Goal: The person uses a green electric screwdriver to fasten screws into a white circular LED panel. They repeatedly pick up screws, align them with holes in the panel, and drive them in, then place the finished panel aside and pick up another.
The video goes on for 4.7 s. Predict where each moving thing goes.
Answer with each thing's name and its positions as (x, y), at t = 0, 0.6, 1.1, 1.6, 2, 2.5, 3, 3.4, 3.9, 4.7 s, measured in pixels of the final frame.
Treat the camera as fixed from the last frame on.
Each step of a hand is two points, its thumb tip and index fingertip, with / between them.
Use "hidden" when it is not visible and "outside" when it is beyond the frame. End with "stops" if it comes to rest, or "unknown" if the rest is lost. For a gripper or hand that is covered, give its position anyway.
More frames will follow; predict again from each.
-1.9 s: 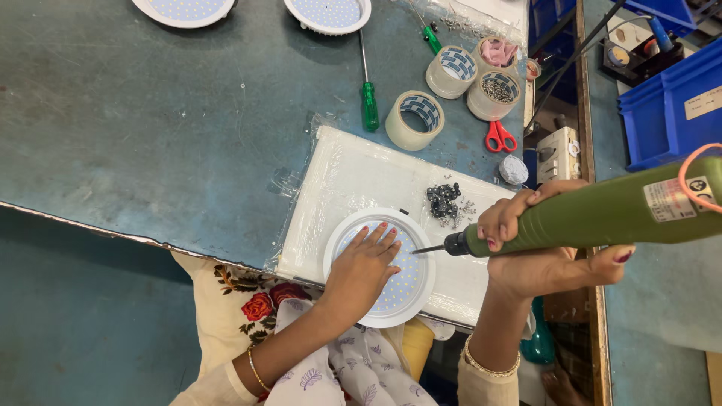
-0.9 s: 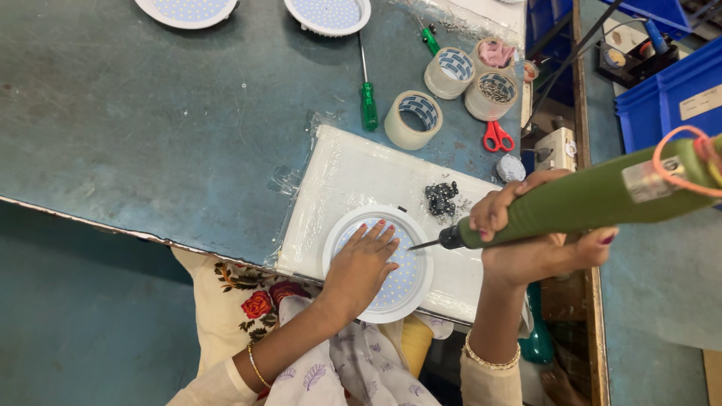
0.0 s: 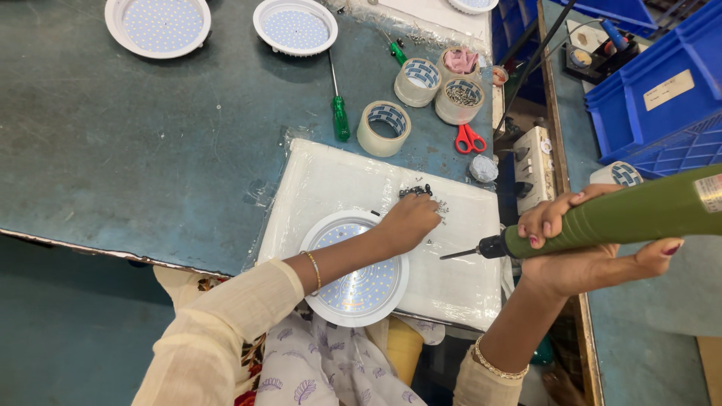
green electric screwdriver: (609, 218) (610, 251) (588, 274) (563, 269) (522, 275) (520, 287) (517, 287) (510, 267) (535, 269) (524, 266)
small metal screw: hidden hidden (387, 288) (378, 277) (363, 292) (365, 291) (367, 289) (364, 286) (378, 289) (379, 294)
left hand: (428, 225)/(431, 227) (398, 266)/(392, 259) (378, 294)/(373, 282) (374, 283)/(371, 269) (336, 240)/(316, 206) (331, 225)/(314, 236) (330, 226)/(316, 237) (324, 229)/(311, 214) (366, 296)/(365, 283) (369, 300)/(362, 294)
right hand: (674, 261)/(579, 214) outside/(597, 247) (697, 330)/(599, 246) (665, 350)/(535, 262) (574, 323)/(491, 264) (581, 349)/(474, 273) (572, 350)/(471, 275) (575, 310)/(491, 255) (628, 342)/(514, 264) (596, 338)/(505, 260)

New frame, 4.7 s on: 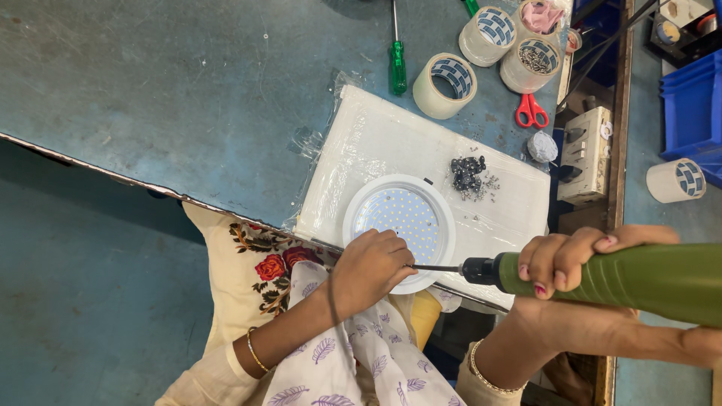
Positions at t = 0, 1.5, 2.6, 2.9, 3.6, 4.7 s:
green electric screwdriver: (620, 277) (587, 311) (626, 262) (669, 223) (707, 239) (614, 256)
left hand: (414, 276)/(407, 269) (376, 193)/(377, 176) (375, 192)/(373, 179) (421, 178)/(423, 172) (476, 197)/(476, 194) (376, 249)/(382, 223)
right hand: (710, 375)/(591, 265) outside/(545, 279) outside/(653, 246) outside/(676, 211) outside/(672, 233) outside/(593, 249)

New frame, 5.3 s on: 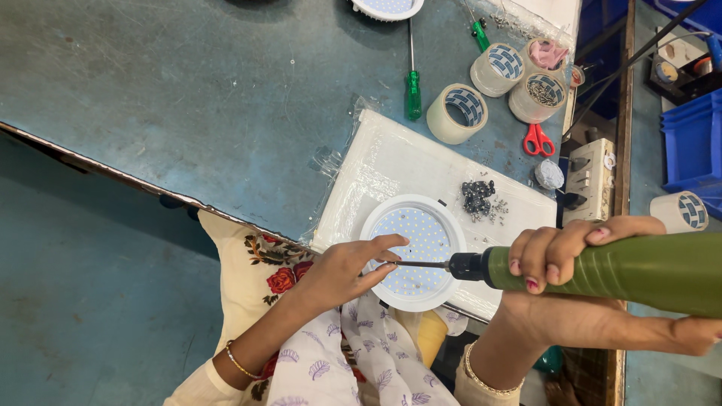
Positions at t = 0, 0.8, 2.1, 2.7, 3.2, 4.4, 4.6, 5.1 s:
green electric screwdriver: (609, 268) (571, 229) (533, 230) (593, 204) (586, 170) (613, 195) (633, 213) (616, 217)
small metal screw: (394, 263) (380, 256) stops
left hand: (389, 270)/(401, 240) (383, 214)/(368, 214) (389, 210)/(370, 221) stops
right hand: outside/(586, 265) (617, 293)/(510, 224) (543, 286)/(461, 211) (651, 256)/(552, 193) (648, 211)/(543, 163) (675, 241)/(575, 188) (698, 264)/(590, 211) (682, 268)/(580, 213)

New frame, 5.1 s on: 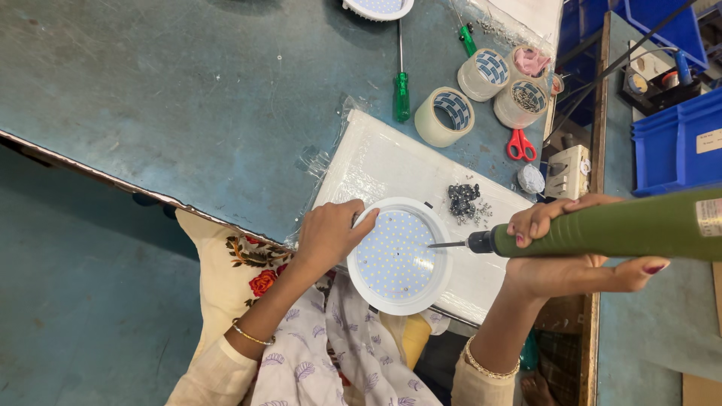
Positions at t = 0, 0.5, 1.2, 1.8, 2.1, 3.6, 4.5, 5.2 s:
green electric screwdriver: (604, 229) (588, 241) (600, 297) (578, 296) (563, 308) (660, 301) (718, 285) (652, 163)
white circular LED panel: (399, 256) (401, 255) (401, 255) (400, 252) (400, 251) (324, 63) (360, 67) (360, 67)
white circular LED panel: outside outside outside outside outside outside (221, 2) (419, 224)
left hand: (377, 213)/(356, 223) (379, 212)/(359, 224) (379, 213)/(359, 224) (378, 211)/(358, 222) (378, 209)/(359, 221) (287, 62)/(283, 72) (242, 45)/(228, 31) (370, 263)/(375, 264)
right hand: (666, 282)/(568, 223) (550, 218)/(573, 224) (570, 276)/(581, 277) (542, 273)/(556, 276) (520, 286)/(540, 285) (605, 272)/(603, 276) (625, 271)/(627, 277) (473, 241)/(468, 229)

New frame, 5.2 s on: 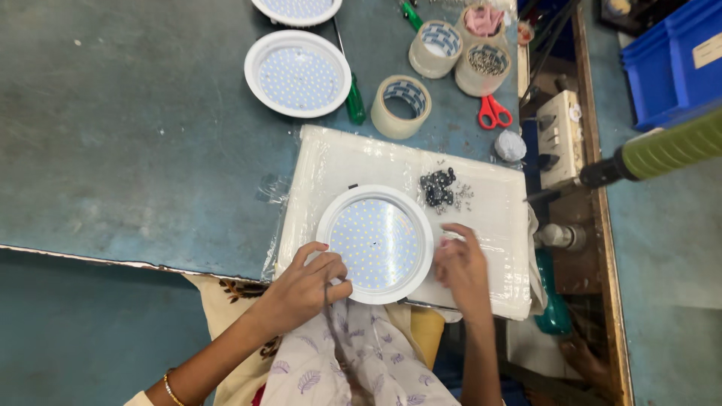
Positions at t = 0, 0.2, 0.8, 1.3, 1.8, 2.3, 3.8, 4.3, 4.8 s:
white circular LED panel: (375, 244) (370, 247) (377, 257) (381, 256) (380, 256) (379, 257) (371, 256) (368, 257) (366, 259)
left hand: (337, 290)/(341, 291) (330, 295)/(335, 295) (380, 299)/(391, 238) (367, 295)/(392, 244) (360, 289)/(397, 250) (356, 287)/(398, 253) (347, 298)/(391, 239) (340, 278)/(392, 247) (338, 268)/(392, 254)
right hand: (446, 242)/(442, 228) (416, 250)/(417, 235) (419, 254)/(423, 258) (419, 255)/(421, 260) (417, 256)/(419, 261) (418, 259)/(421, 262) (415, 261)/(419, 264) stops

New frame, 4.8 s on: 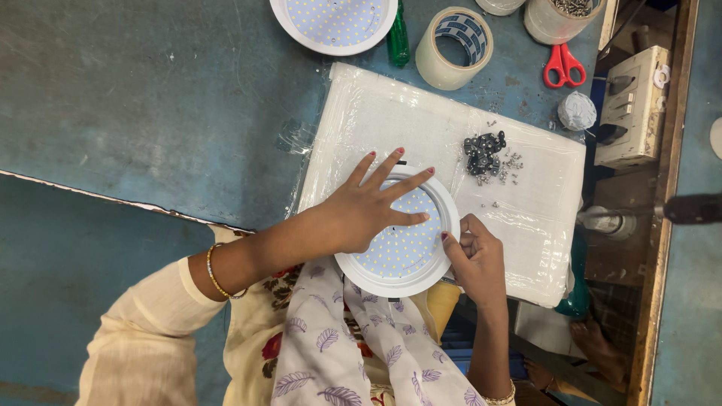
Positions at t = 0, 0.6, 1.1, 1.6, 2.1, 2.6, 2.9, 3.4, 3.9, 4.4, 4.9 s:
green electric screwdriver: (696, 209) (696, 209) (696, 209) (696, 209) (696, 209) (696, 209) (696, 209) outside outside outside outside
white circular LED panel: (397, 231) (396, 231) (395, 226) (402, 229) (414, 241) (412, 262) (492, 273) stops
left hand: (361, 230)/(423, 224) (361, 257)/(421, 213) (353, 257)/(417, 208) (415, 217)/(440, 191) (478, 189)/(485, 184) (471, 196)/(479, 185) (472, 205)/(471, 194) (392, 231)/(383, 220) (422, 247)/(424, 236) (451, 129)/(470, 150) (439, 256)/(431, 241)
right hand: (445, 235)/(451, 241) (445, 234)/(451, 240) (445, 235)/(449, 238) (446, 234)/(452, 241) (451, 228)/(446, 238) (443, 235)/(441, 240) (718, 227)/outside outside outside outside/(708, 236) outside/(673, 230)

